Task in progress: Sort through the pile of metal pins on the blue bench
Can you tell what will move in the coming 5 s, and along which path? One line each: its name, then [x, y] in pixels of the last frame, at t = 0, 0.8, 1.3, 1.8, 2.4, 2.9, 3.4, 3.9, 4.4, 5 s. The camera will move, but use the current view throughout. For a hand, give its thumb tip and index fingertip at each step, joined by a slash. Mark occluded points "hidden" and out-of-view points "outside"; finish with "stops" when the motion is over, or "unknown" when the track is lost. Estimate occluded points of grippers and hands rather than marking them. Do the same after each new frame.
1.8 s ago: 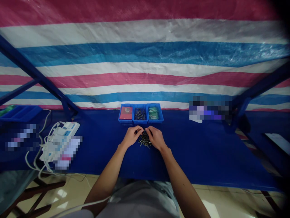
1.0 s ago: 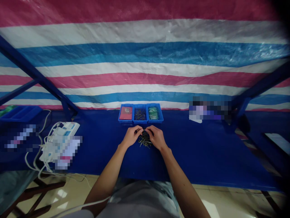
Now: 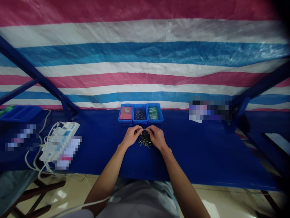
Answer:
thin metal pin: [144, 129] [143, 126] [137, 119] hidden hidden hidden hidden hidden hidden hidden
left hand: [143, 129]/[143, 131] [140, 127]/[141, 129] [136, 121]/[136, 120] [139, 126]/[139, 126] [143, 131]/[143, 129] stops

